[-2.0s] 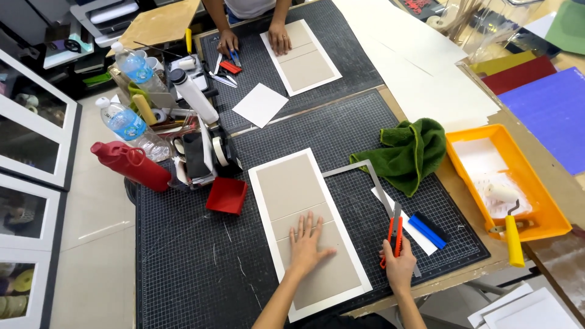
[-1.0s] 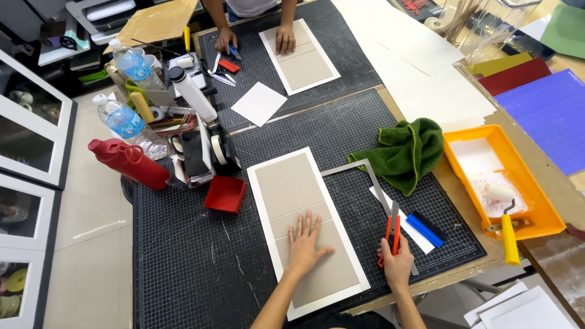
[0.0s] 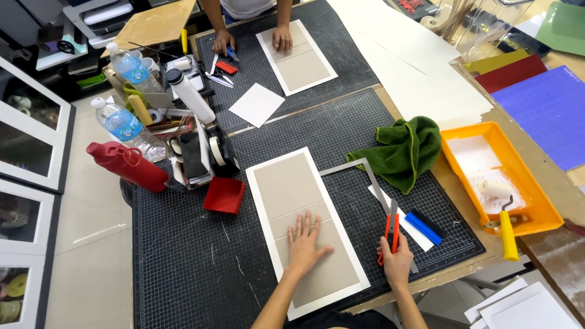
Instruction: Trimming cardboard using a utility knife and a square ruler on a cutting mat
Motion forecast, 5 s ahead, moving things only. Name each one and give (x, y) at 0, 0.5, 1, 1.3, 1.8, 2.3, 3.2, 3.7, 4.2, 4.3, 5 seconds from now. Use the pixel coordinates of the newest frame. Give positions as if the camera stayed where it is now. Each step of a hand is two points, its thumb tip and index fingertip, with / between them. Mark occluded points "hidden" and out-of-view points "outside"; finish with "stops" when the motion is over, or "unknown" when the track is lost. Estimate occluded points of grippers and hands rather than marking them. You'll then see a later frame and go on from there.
left hand: (333, 247)/(318, 216) (332, 248)/(319, 219) (335, 270)/(318, 227) (335, 275)/(318, 229) stops

